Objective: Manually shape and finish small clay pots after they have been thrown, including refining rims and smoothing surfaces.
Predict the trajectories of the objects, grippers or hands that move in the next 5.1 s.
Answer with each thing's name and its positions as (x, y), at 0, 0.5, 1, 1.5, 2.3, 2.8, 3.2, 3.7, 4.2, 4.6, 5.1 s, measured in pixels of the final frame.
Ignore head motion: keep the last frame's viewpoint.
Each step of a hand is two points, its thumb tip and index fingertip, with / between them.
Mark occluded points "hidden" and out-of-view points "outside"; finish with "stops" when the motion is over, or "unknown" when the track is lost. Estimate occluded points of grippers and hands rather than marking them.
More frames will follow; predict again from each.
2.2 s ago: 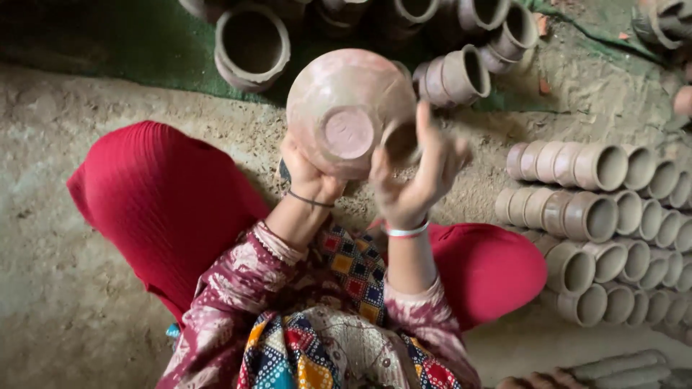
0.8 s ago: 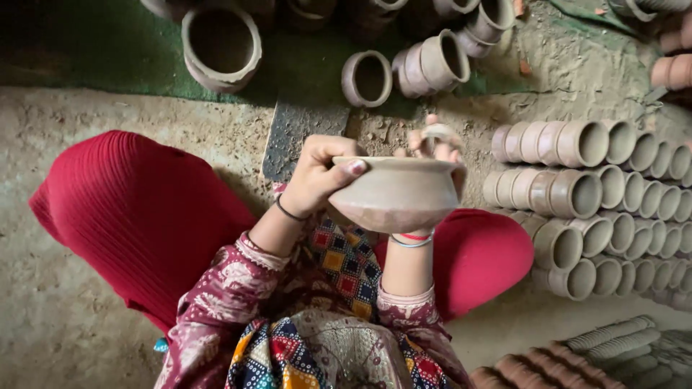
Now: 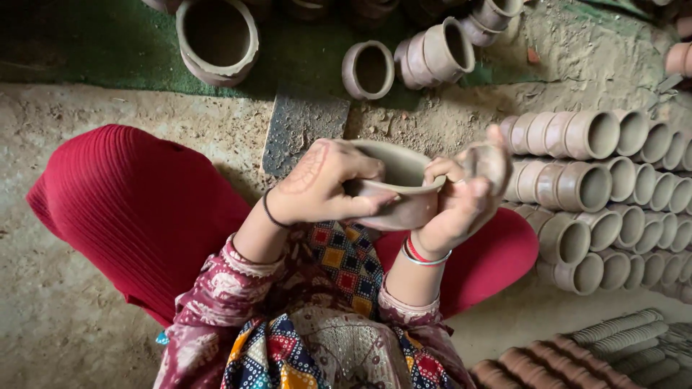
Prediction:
wide unfired clay pot: (391, 186) (386, 173) (381, 172) (387, 164) (402, 190) (394, 198) (374, 213) (380, 214) (378, 213) (373, 217) (375, 217)
small ring-shaped scraping tool: (483, 168) (418, 210) (407, 215) (383, 205) (470, 144) (458, 188) (410, 200) (442, 198) (432, 194) (426, 197) (428, 197)
left hand: (382, 206)/(374, 184) (368, 150)/(341, 179) (363, 152)/(334, 178) (375, 150)/(356, 176) (366, 169)/(334, 179) (378, 177)/(350, 194) (382, 176)/(367, 191) (371, 165)/(339, 194) (378, 159)/(338, 192) (378, 169)/(344, 197) (372, 163)/(337, 197)
right hand: (483, 182)/(494, 132) (391, 219)/(437, 178) (378, 222)/(424, 188) (351, 213)/(399, 174) (489, 173)/(489, 133) (458, 201)/(479, 148) (408, 210)/(401, 180) (439, 217)/(436, 187) (422, 209)/(411, 184) (413, 214)/(402, 187) (423, 221)/(419, 194)

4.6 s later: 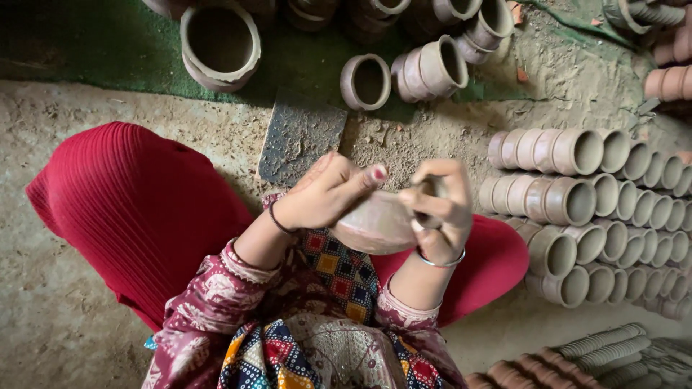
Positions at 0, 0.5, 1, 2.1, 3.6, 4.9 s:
wide unfired clay pot: (376, 221) (378, 222) (377, 216) (384, 182) (377, 171) (376, 184)
small ring-shaped scraping tool: (428, 203) (430, 204) (431, 197) (416, 204) (400, 201) (406, 220)
left hand: (382, 176)/(347, 202) (377, 170)/(341, 201) (363, 156)/(351, 185) (378, 177)/(345, 192) (375, 164)/(356, 192) (354, 170)/(325, 188)
right hand: (415, 220)/(406, 193) (425, 226)/(422, 200) (420, 218)/(415, 195) (392, 210)/(432, 166) (371, 216)/(407, 171) (399, 241)/(404, 192)

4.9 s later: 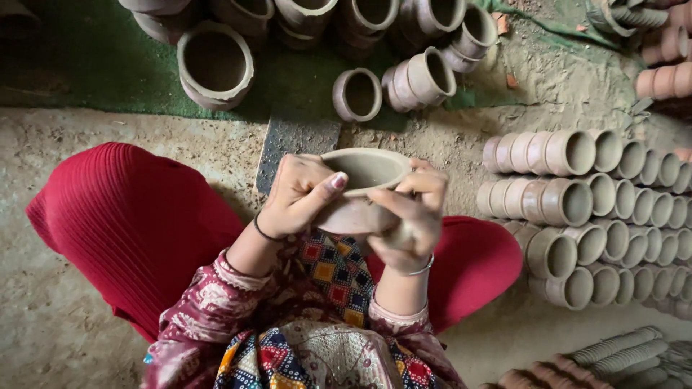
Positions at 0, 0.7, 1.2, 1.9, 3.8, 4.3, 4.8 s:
wide unfired clay pot: (362, 190) (363, 213) (373, 205) (453, 189) (482, 266) (579, 279) hidden
small ring-shaped scraping tool: (391, 223) (439, 189) (440, 153) (402, 228) hidden hidden hidden
wide unfired clay pot: (357, 95) (357, 95) (357, 95) (357, 95) (357, 95) (357, 95) (337, 87)
left hand: (340, 178)/(315, 198) (316, 162)/(319, 186) (346, 199)/(320, 191) (383, 239)/(365, 219) unknown
right hand: (386, 244)/(388, 196) (426, 203)/(413, 176) (450, 170)/(448, 126) (390, 242)/(413, 205) (464, 264)/(479, 262) (440, 160)/(441, 142) (318, 107)/(320, 93)

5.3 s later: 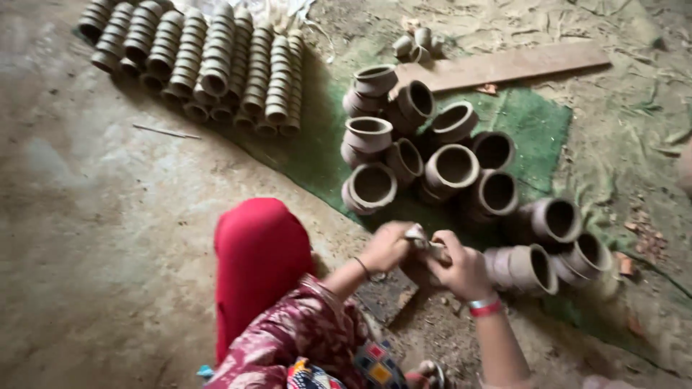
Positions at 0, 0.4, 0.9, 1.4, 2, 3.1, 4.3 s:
small ring-shaped scraping tool: (430, 247) (425, 269) hidden hidden (491, 297) (479, 301) (484, 294)
wide unfired clay pot: (424, 263) (411, 282) (421, 299) (441, 286) (429, 280) (405, 305) (435, 260)
left hand: (409, 240)/(421, 232) (426, 260)/(423, 258) (438, 295)/(429, 288) (426, 266)/(437, 246) (411, 262)/(441, 242) (421, 297)/(457, 299) (407, 258)/(436, 229)
right hand: (426, 254)/(435, 235) (427, 273)/(420, 245) unknown

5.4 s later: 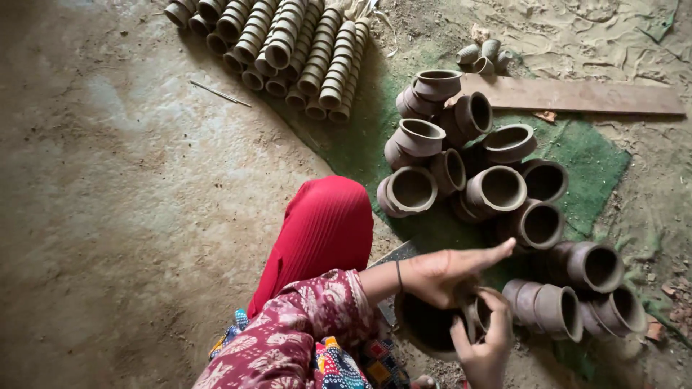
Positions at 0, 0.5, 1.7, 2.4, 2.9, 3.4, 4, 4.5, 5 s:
small ring-shaped scraping tool: (479, 314) (539, 336) (540, 332) (546, 313) (535, 328) (525, 315) (515, 309) (521, 330) (540, 332)
wide unfired clay pot: (435, 316) (492, 297) (486, 305) (482, 279) (482, 285) (478, 291) (471, 289) (478, 299) (479, 303)
left hand: (464, 313)/(514, 246) (455, 283)/(480, 244) (456, 288)/(507, 272) (442, 274)/(483, 244) (444, 272)/(491, 245) (449, 269)/(504, 260) (484, 285)/(518, 214) (445, 281)/(490, 250) (446, 275)/(495, 259)
right hand: (464, 318)/(480, 292) (514, 325)/(548, 322) (536, 330)/(544, 323) (545, 329)/(554, 302) (539, 328)/(540, 308) (521, 317)/(527, 297) (480, 314)/(514, 287) (503, 328)/(537, 312) (545, 347)/(550, 314)

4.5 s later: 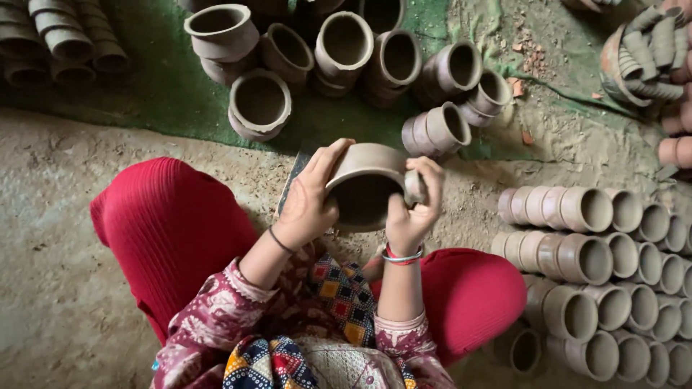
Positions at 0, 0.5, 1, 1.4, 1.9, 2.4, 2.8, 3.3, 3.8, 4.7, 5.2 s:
small ring-shaped scraping tool: (415, 188) (427, 185) (413, 192) (398, 158) (446, 166) (429, 201) (391, 203) (395, 211) (420, 182) (420, 205) (384, 216)
wide unfired clay pot: (365, 188) (366, 194) (362, 192) (364, 199) (395, 176) (371, 216) (364, 228) (366, 230) (358, 195) (377, 218) (363, 238)
left hand: (327, 192)/(346, 135) (325, 185)/(357, 140) (326, 186)/(349, 141) (331, 191)/(353, 143) (357, 176)/(359, 178) (330, 175)/(332, 199) (356, 189)/(345, 205) (360, 195)/(353, 204) (312, 154)/(337, 163) (363, 187)/(348, 209) (354, 205)/(344, 218)
right hand: (402, 194)/(419, 163) (436, 197)/(428, 162) (414, 202)/(405, 170) (419, 173)/(409, 151) (438, 179)/(439, 152) (427, 212)/(430, 188) (384, 224)/(369, 201) (388, 222)/(379, 205) (415, 206)/(423, 191) (417, 219)/(427, 183) (389, 243)/(367, 214)

